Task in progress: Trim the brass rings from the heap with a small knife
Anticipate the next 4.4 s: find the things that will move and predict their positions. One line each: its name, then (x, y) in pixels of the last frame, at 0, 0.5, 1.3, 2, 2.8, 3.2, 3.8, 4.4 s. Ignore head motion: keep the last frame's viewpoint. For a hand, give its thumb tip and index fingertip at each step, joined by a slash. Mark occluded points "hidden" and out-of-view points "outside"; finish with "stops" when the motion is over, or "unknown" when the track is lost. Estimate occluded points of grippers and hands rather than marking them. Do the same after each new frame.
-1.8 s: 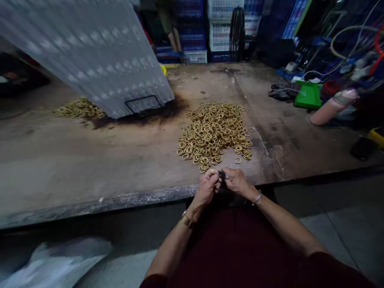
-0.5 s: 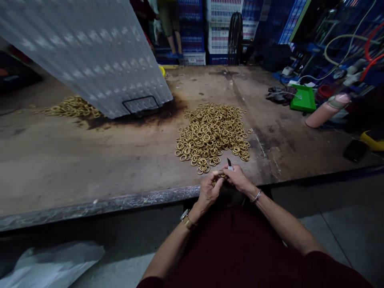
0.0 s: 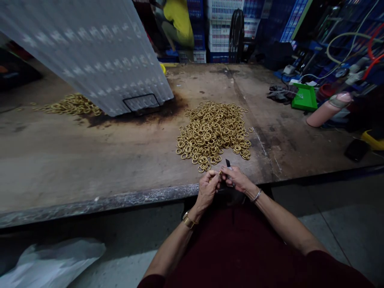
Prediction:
small knife: (229, 166) (230, 164) (228, 163) (229, 158) (231, 161) (230, 163) (230, 164) (225, 174)
brass ring: hidden hidden hidden (219, 158) (222, 169) (221, 171) (221, 172) (220, 175)
left hand: (220, 175)/(219, 177) (220, 174)/(220, 176) (220, 175)/(219, 178) (213, 171)/(212, 177) (221, 168)/(221, 171) (222, 170)/(220, 172) (224, 173)/(222, 177) (220, 173)/(219, 177)
right hand: (220, 170)/(223, 174) (222, 168)/(222, 172) (229, 166)/(226, 164) (223, 159)/(222, 161) (222, 165)/(224, 168) (221, 168)/(225, 169) (224, 170)/(224, 172) (226, 178)/(222, 178)

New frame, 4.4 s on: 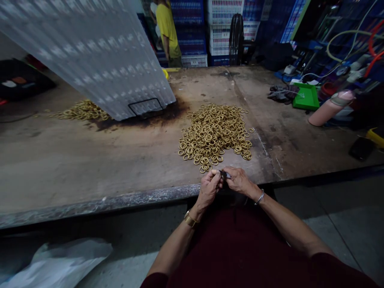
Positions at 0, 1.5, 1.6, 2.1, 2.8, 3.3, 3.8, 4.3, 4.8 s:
small knife: (226, 174) (227, 156) (231, 161) (237, 174) (236, 173) (230, 180) (229, 178) (229, 167) (221, 154)
brass ring: hidden (222, 158) (224, 162) (228, 178) (228, 181) (226, 178) (224, 178) (224, 179) (211, 187)
left hand: (221, 172)/(220, 177) (237, 201)/(237, 203) (236, 202)/(236, 202) (229, 179)/(228, 179) (228, 181)/(227, 185) (226, 177)/(225, 181) (224, 177)/(224, 181) (224, 181)/(223, 185) (211, 175)/(212, 182)
right hand: (227, 178)/(223, 178) (223, 159)/(223, 160) (225, 162)/(225, 165) (227, 179)/(231, 183) (228, 177)/(228, 181) (232, 183)/(227, 184) (231, 181)/(227, 183) (232, 171)/(228, 169) (223, 157)/(222, 155)

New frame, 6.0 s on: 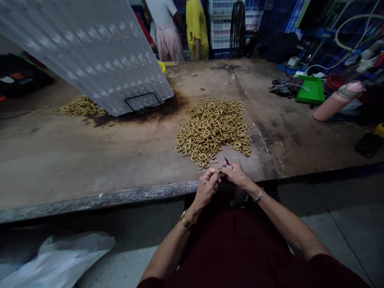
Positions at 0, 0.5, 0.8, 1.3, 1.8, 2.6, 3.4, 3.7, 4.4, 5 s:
small knife: (228, 163) (229, 164) (223, 175) (222, 176) (217, 158) (226, 167) (230, 164) (222, 173) (212, 159) (228, 162)
brass ring: (219, 171) (219, 172) (216, 173) (216, 174) (211, 178) hidden hidden hidden hidden hidden
brass ring: hidden hidden hidden hidden hidden (218, 170) (219, 170) (216, 172) (212, 177) hidden
handful of brass rings: hidden hidden hidden hidden (208, 188) hidden hidden hidden (209, 187) (207, 180)
left hand: (219, 172)/(219, 176) (217, 173)/(216, 176) (215, 173)/(215, 176) (215, 174)/(214, 178) (212, 175)/(210, 179) (216, 169)/(214, 170) (217, 171)/(216, 174) (216, 170)/(216, 174) (212, 174)/(211, 179) (211, 167)/(210, 172)
right hand: (220, 168)/(221, 170) (222, 168)/(220, 169) (223, 179)/(220, 181) (222, 178)/(219, 181) (216, 160)/(217, 156) (221, 168)/(221, 167) (223, 167)/(223, 169) (222, 176)/(220, 178) (213, 161)/(210, 155) (223, 163)/(221, 163)

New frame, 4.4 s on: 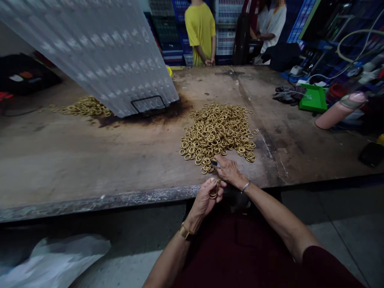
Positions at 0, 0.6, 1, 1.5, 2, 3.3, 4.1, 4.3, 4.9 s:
small knife: (216, 164) (233, 167) (233, 178) (233, 168) (234, 169) (229, 170) (227, 159) (231, 166) (230, 169)
brass ring: hidden (224, 165) (223, 177) (222, 173) (224, 175) (224, 181) hidden hidden hidden
brass ring: hidden hidden hidden hidden hidden hidden (222, 164) (221, 171) (221, 175)
handful of brass rings: (214, 193) (212, 185) hidden hidden hidden hidden (210, 188) (215, 185) hidden
left hand: (218, 180)/(216, 184) (216, 173)/(214, 177) (225, 175)/(223, 180) (222, 174)/(220, 175) (223, 176)/(223, 182) (221, 181)/(219, 187) (213, 176)/(212, 179) (218, 173)/(217, 173) (223, 176)/(222, 180)
right hand: (217, 166)/(214, 160) (227, 168)/(225, 168) (228, 180)/(227, 184) (225, 169)/(225, 173) (225, 173)/(226, 174) (231, 175)/(227, 173) (224, 161)/(223, 161) (224, 168)/(225, 169) (223, 171)/(224, 174)

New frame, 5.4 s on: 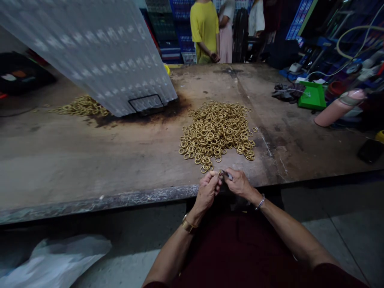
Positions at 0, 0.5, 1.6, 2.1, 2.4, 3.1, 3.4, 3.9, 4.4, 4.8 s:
small knife: (228, 175) (227, 159) (234, 163) (235, 162) (237, 165) (227, 157) (221, 153) (227, 154) (223, 155) (226, 165)
handful of brass rings: hidden (214, 189) (218, 181) (218, 181) (217, 181) (216, 181) (212, 181) (211, 178) (211, 179) hidden
left hand: (220, 174)/(220, 177) (218, 177)/(219, 180) (222, 168)/(221, 169) (225, 169)/(224, 174) (225, 170)/(224, 174) (220, 170)/(219, 175) (214, 169)/(215, 173) (213, 167)/(213, 171) (215, 167)/(215, 166) (220, 165)/(219, 170)
right hand: (225, 176)/(223, 178) (228, 162)/(225, 159) (225, 166)/(226, 167) (228, 166)/(228, 169) (232, 168)/(230, 170) (226, 159)/(224, 157) (222, 155)/(220, 152) (226, 155)/(225, 153) (223, 156)/(222, 156) (223, 167)/(221, 167)

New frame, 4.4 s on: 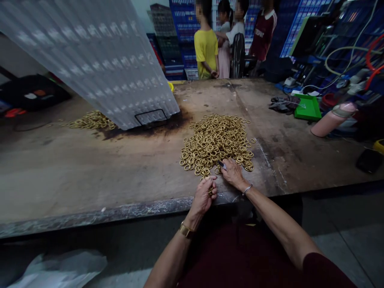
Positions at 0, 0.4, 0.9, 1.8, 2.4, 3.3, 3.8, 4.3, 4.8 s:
small knife: (223, 166) (226, 176) (229, 175) (228, 175) (222, 167) (229, 177) (227, 185) (236, 172) (258, 145)
brass ring: hidden hidden hidden hidden hidden (221, 182) (221, 184) (235, 206) hidden
handful of brass rings: (211, 190) hidden hidden (217, 198) (212, 192) hidden hidden hidden hidden
left hand: (214, 178)/(214, 178) (219, 176)/(219, 181) (221, 180)/(221, 184) (221, 184)/(221, 189) (215, 184)/(217, 183) (221, 183)/(220, 184) (221, 183)/(219, 186) (234, 206)/(232, 211) unknown
right hand: (223, 167)/(222, 166) (222, 178)/(221, 178) (222, 177)/(224, 181) (230, 178)/(227, 176) (224, 170)/(222, 166) (221, 180)/(223, 182) (227, 187)/(223, 188) (238, 177)/(235, 173) (258, 146)/(255, 145)

